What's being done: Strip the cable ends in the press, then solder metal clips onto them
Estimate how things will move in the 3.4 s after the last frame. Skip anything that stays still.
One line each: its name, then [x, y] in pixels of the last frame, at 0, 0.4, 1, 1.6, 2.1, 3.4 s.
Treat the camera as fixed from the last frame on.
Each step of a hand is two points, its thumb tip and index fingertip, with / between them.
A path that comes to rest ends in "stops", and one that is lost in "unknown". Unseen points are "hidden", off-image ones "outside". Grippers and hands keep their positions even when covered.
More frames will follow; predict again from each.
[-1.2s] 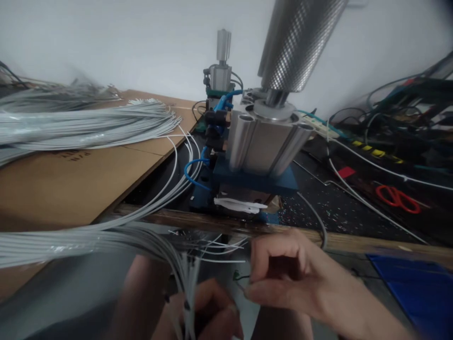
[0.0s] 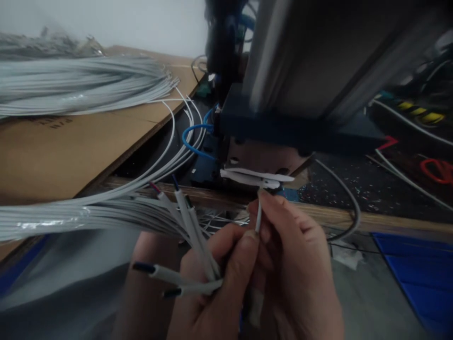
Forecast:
bundle of grey cables: [203, 255] [210, 244] [210, 244] [205, 251] [201, 279] [212, 237]
right hand: [249, 192]/[257, 219] [253, 190]/[266, 227] [256, 188]/[260, 216] [255, 198]/[261, 228] [250, 224]/[252, 239] [258, 191]/[262, 211]

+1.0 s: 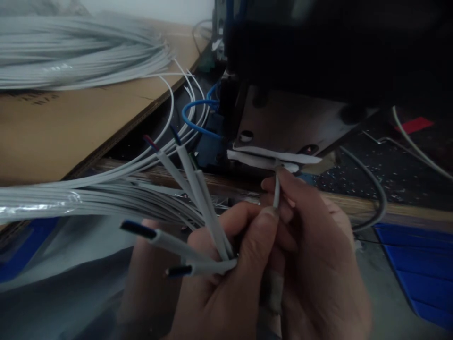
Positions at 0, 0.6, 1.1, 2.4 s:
bundle of grey cables: [214, 234] [209, 242] [204, 274] [217, 227]
left hand: [281, 210]/[267, 215] [267, 218]/[283, 256] [266, 230]/[274, 286] [275, 204]/[291, 240]
right hand: [272, 170]/[276, 204] [270, 182]/[276, 217] [265, 213]/[265, 230] [275, 173]/[279, 197]

